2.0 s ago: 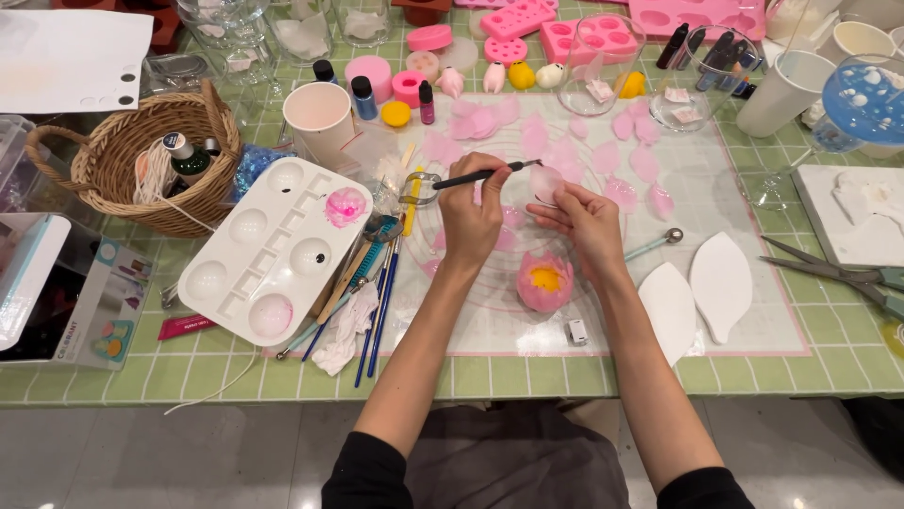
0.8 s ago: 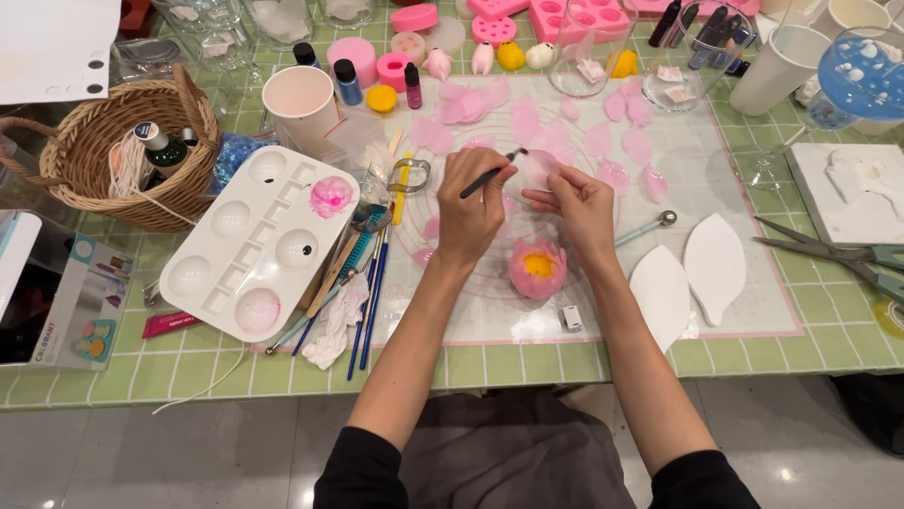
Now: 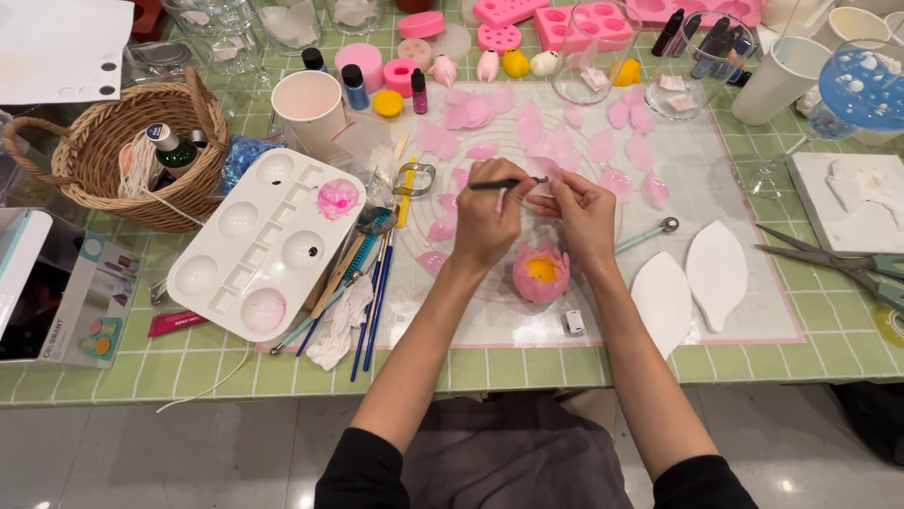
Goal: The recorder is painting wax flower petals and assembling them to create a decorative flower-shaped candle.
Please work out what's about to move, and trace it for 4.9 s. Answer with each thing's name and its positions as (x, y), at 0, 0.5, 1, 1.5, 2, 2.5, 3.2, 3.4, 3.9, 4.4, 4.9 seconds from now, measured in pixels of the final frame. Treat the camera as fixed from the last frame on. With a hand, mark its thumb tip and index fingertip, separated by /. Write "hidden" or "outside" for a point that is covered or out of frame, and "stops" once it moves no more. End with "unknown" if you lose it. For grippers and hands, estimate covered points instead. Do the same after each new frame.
black paintbrush: (506, 184) (499, 179) (503, 180) (487, 175) (494, 173) (484, 170) (490, 169) (477, 168) (487, 163) (468, 157) (473, 156)
left hand: (531, 182)/(525, 184) (521, 171)/(512, 177) (521, 173)/(514, 179) (511, 166)/(503, 173) (514, 167)/(506, 171) (506, 163)/(501, 168) (509, 162)/(501, 167) (499, 158)/(494, 164) (501, 158)/(497, 164) (486, 151)/(484, 155) (490, 152)/(485, 156)

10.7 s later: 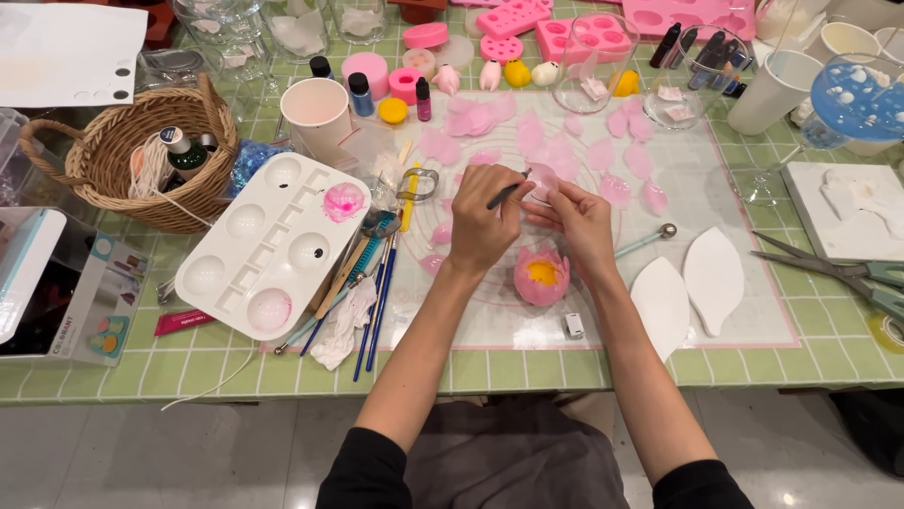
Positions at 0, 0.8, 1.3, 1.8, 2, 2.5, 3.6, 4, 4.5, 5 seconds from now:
black paintbrush: (508, 189) (510, 190) (474, 173) (469, 157) (451, 154) (465, 156) (471, 158) (467, 162) (481, 166) (455, 159)
left hand: (523, 179)/(516, 182) (529, 180)/(520, 181) (500, 163)/(496, 169) (483, 151)/(479, 158) (469, 146)/(468, 152) (481, 153)/(477, 158) (491, 154)/(489, 158) (487, 156)/(486, 160) (494, 158)/(492, 162) (471, 151)/(468, 155)

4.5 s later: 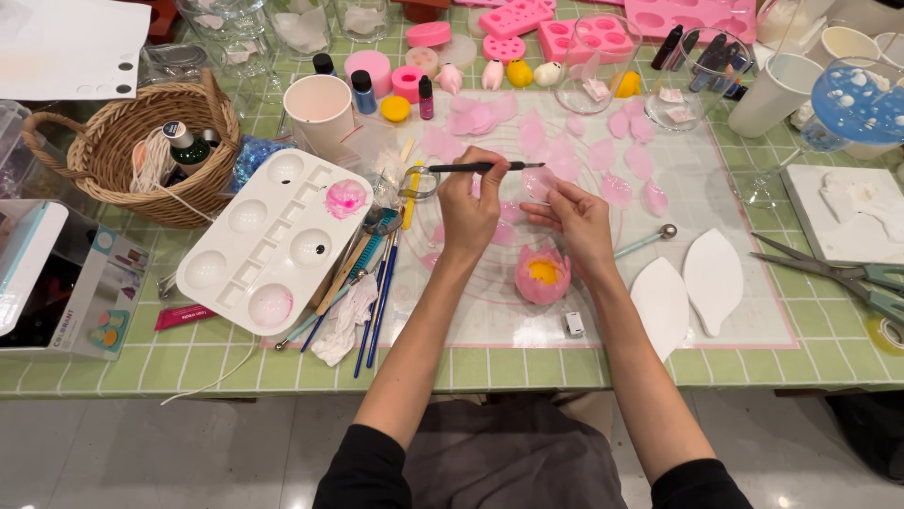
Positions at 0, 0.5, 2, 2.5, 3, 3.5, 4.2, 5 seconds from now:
black paintbrush: (484, 167) (458, 159) (481, 154) (493, 161) (489, 164) (475, 168) (490, 174) (482, 168)
left hand: (497, 159)/(495, 163) (474, 152)/(472, 156) (496, 147)/(493, 151) (508, 153)/(505, 158) (504, 161)/(502, 164) (493, 159)/(491, 164) (505, 166)/(501, 170) (503, 164)/(499, 167)

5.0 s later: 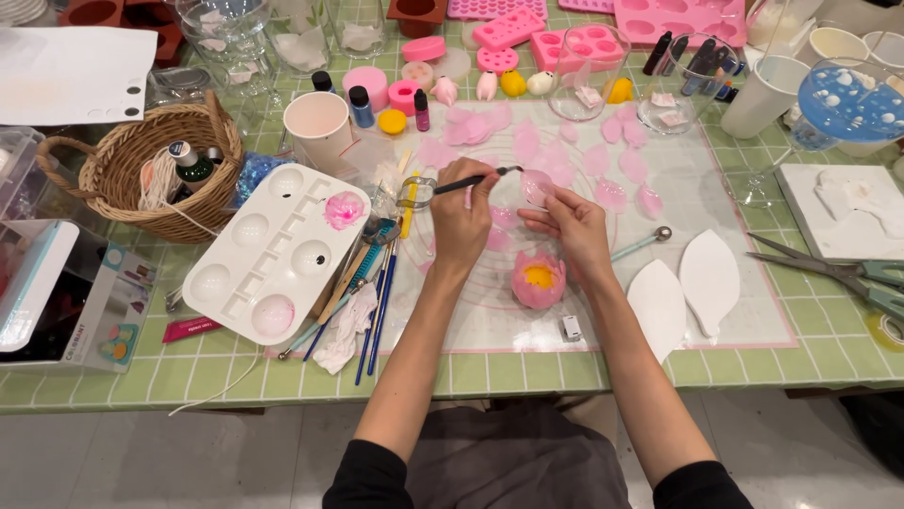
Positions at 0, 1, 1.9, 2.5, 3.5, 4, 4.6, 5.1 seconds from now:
black paintbrush: (476, 180) (462, 178) (494, 195) (486, 193) (469, 183) (477, 187) (478, 184) (453, 176)
left hand: (496, 175)/(493, 178) (482, 171)/(479, 175) (513, 187)/(504, 188) (506, 184)/(500, 190) (487, 175)/(483, 179) (495, 179)/(491, 183) (494, 179)/(493, 184) (472, 167)/(471, 174)

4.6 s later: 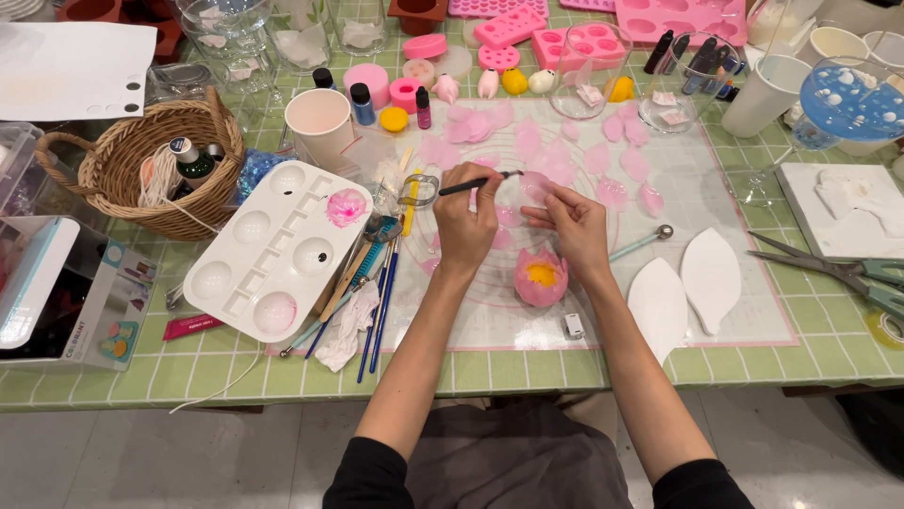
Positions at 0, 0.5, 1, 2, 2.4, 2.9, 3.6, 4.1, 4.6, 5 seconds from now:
black paintbrush: (480, 181) (456, 173) (468, 176) (452, 174) (456, 173) (452, 174) (432, 173) stops
pink wax petal: (535, 187) (534, 184) (536, 185) (536, 185) (536, 186) (535, 184) (599, 175) (596, 216) (582, 214) (580, 215)
left hand: (497, 176)/(496, 181) (475, 165)/(473, 171) (483, 169)/(480, 174) (468, 163)/(466, 170) (472, 163)/(470, 170) (472, 164)/(470, 170) (445, 163)/(445, 168) stops
right hand: (551, 196)/(543, 181) (551, 195)/(539, 182) (553, 195)/(540, 190) (552, 195)/(539, 188) (552, 196)/(538, 188) (553, 195)/(539, 184) (617, 188)/(607, 182) (619, 217)/(618, 215) (602, 218)/(605, 221) (595, 226)/(610, 224)

